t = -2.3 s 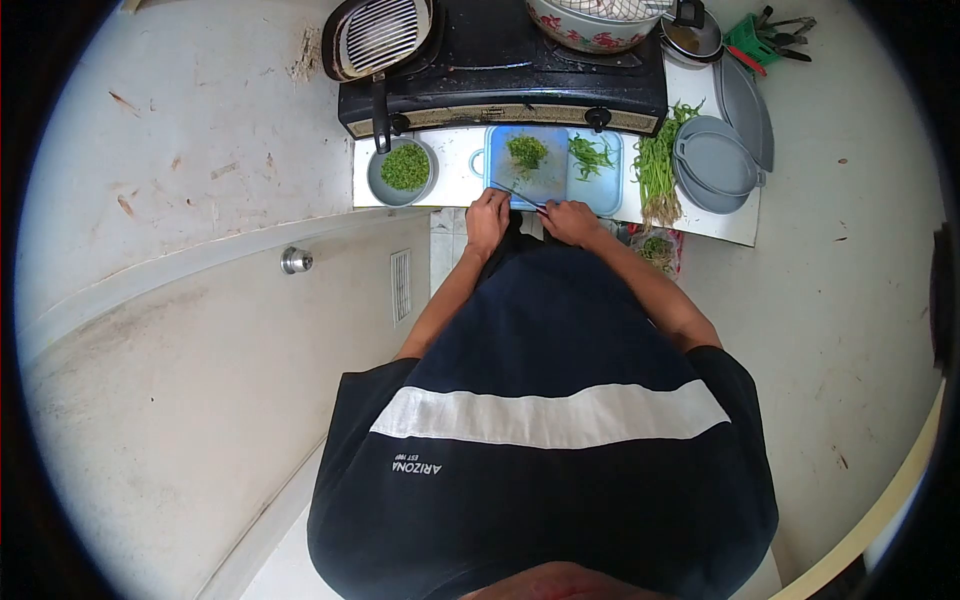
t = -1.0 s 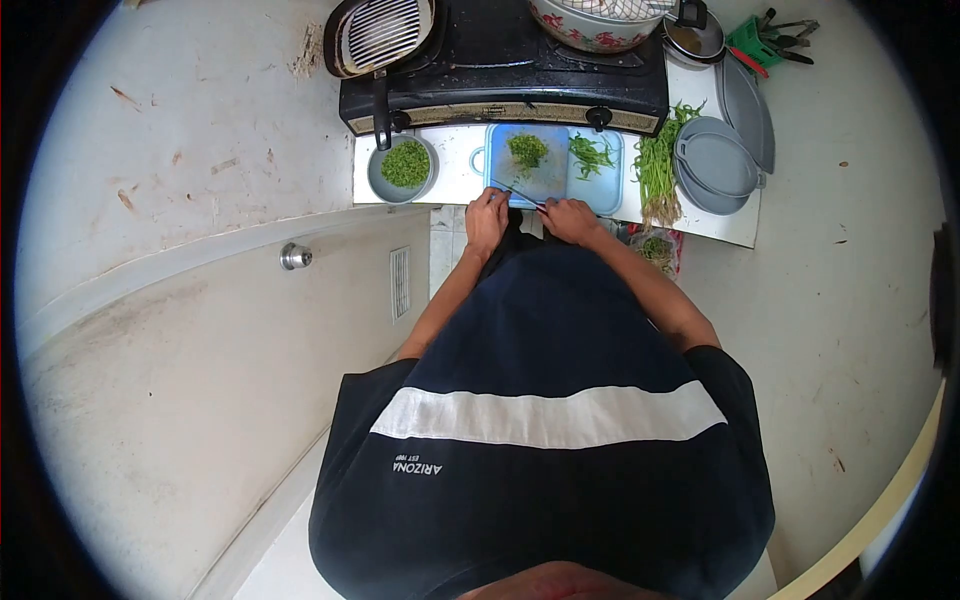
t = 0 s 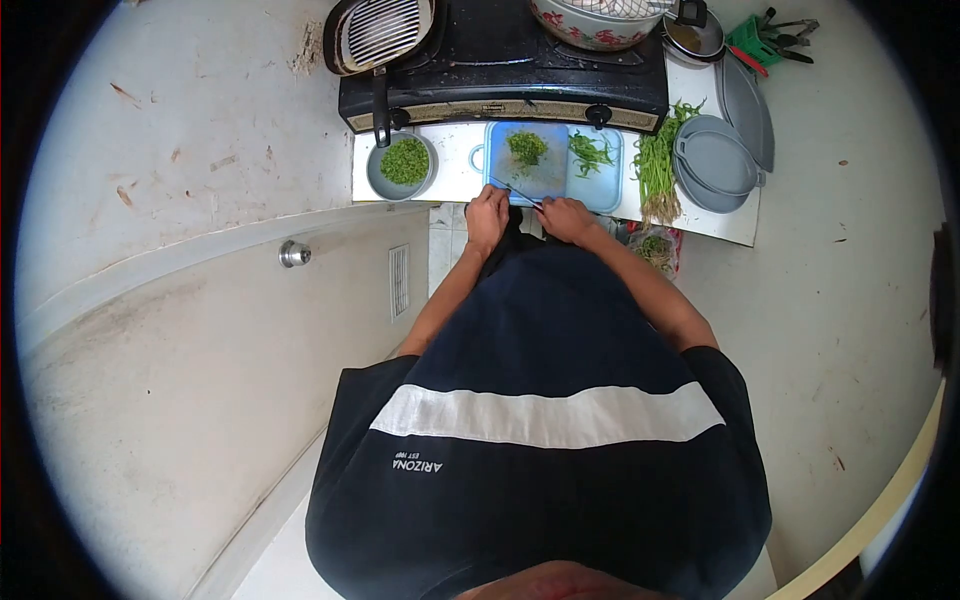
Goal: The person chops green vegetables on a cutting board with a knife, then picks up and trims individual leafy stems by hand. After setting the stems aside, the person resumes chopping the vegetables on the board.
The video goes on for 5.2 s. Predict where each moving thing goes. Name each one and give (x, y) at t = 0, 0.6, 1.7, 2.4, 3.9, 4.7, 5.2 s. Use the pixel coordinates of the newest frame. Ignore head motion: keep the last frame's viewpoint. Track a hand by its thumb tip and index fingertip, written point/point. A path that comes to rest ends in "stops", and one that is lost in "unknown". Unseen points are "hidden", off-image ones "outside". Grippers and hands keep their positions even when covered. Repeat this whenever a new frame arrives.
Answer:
small kitchen knife: (528, 198) (535, 190) (532, 192) (540, 188) (544, 184) (534, 197) (544, 187)
right hand: (538, 214)/(551, 211) (540, 203)/(552, 201) (536, 203)/(550, 204) (546, 204)/(560, 202) (548, 196)/(563, 196) (540, 210)/(555, 211) (549, 202)/(564, 204)

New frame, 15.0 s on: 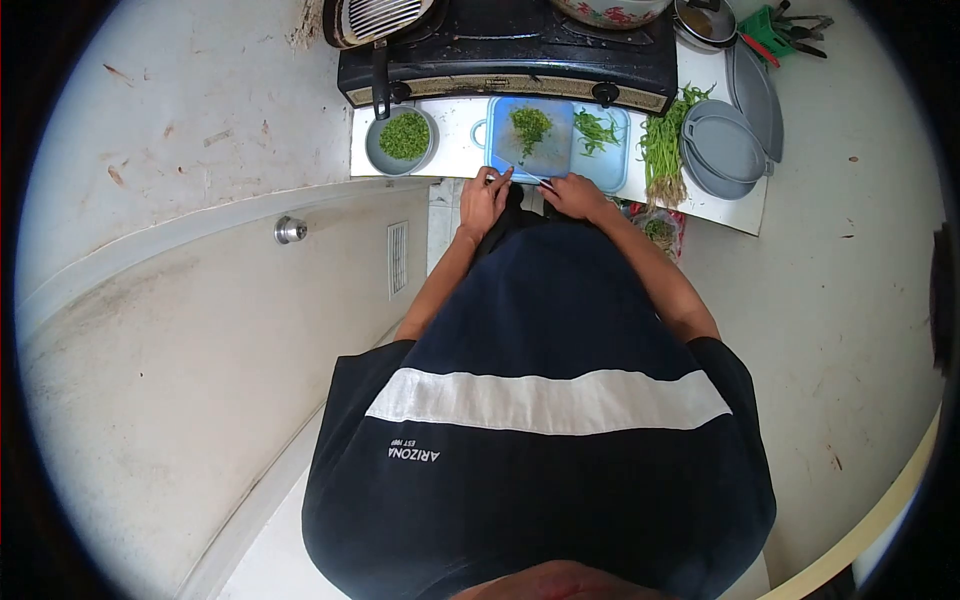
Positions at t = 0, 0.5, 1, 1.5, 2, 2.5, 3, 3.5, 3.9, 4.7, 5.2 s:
small kitchen knife: (535, 178) (538, 178) (534, 182) (531, 180) (536, 182) (537, 183) (540, 166) (535, 177) (544, 155) (534, 171) (546, 161)
left hand: (508, 185)/(513, 172) (505, 191)/(512, 173) (503, 196)/(512, 172) (499, 197)/(511, 171) (498, 199)/(512, 173) (498, 199)/(510, 174) (505, 186)/(513, 166) (485, 160)/(491, 152) (507, 158)/(507, 144) (482, 159)/(477, 147) (507, 162)/(517, 139)
right hand: (540, 190)/(556, 193) (540, 192)/(557, 195) (540, 194)/(557, 196) (538, 191)/(554, 191) (541, 194)/(557, 197) (544, 196)/(560, 195) (545, 180)/(560, 181) (545, 190)/(561, 187) (553, 168)/(568, 166) (543, 184)/(560, 177) (547, 169)/(563, 164)

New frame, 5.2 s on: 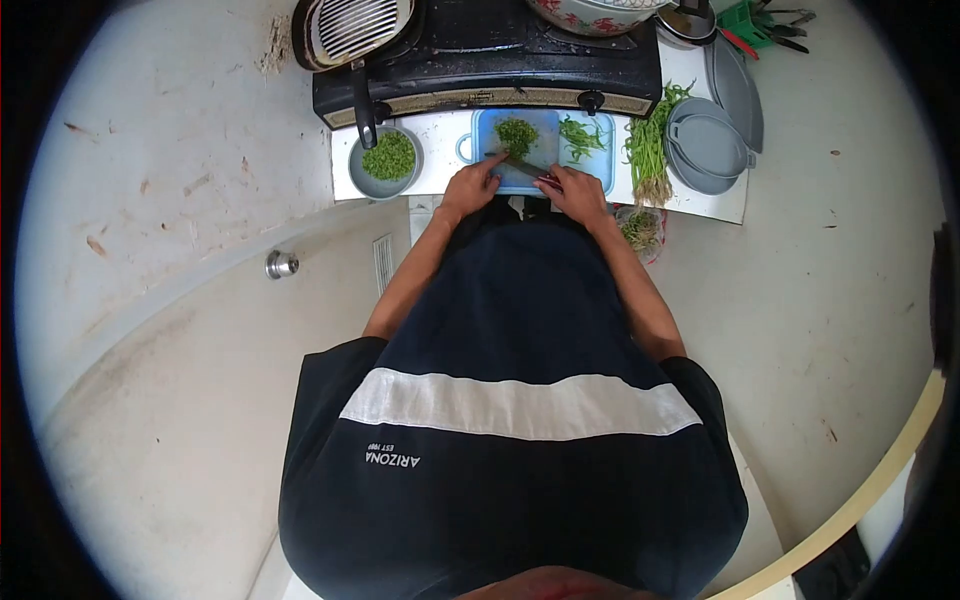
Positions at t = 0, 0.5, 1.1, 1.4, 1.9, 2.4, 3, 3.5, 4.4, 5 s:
small kitchen knife: (537, 174) (552, 183) (587, 219) (597, 222) (610, 220) (625, 223) (628, 226) (631, 226) (631, 221) (634, 206)
handful of loose green leaves: (581, 136) (581, 136) (581, 136) (586, 136) (592, 139) (596, 133) (599, 137) (603, 135) (587, 148) (585, 146)
left hand: (498, 178)/(505, 153) (501, 151)/(507, 133) (568, 165)/(577, 160) (576, 159)/(586, 151) (585, 152)/(595, 140) (594, 152)/(593, 147) (597, 144)/(600, 140) (601, 148)/(605, 142) (596, 145)/(597, 140) (592, 139)/(595, 137)
right hand: (539, 183)/(554, 176) (549, 192)/(565, 197) (582, 230)/(579, 248) (593, 229)/(592, 244) (607, 222)/(607, 236) (620, 225)/(618, 240) (623, 227)/(620, 243) (626, 228)/(623, 243) (626, 221)/(624, 235) (629, 206)/(630, 219)

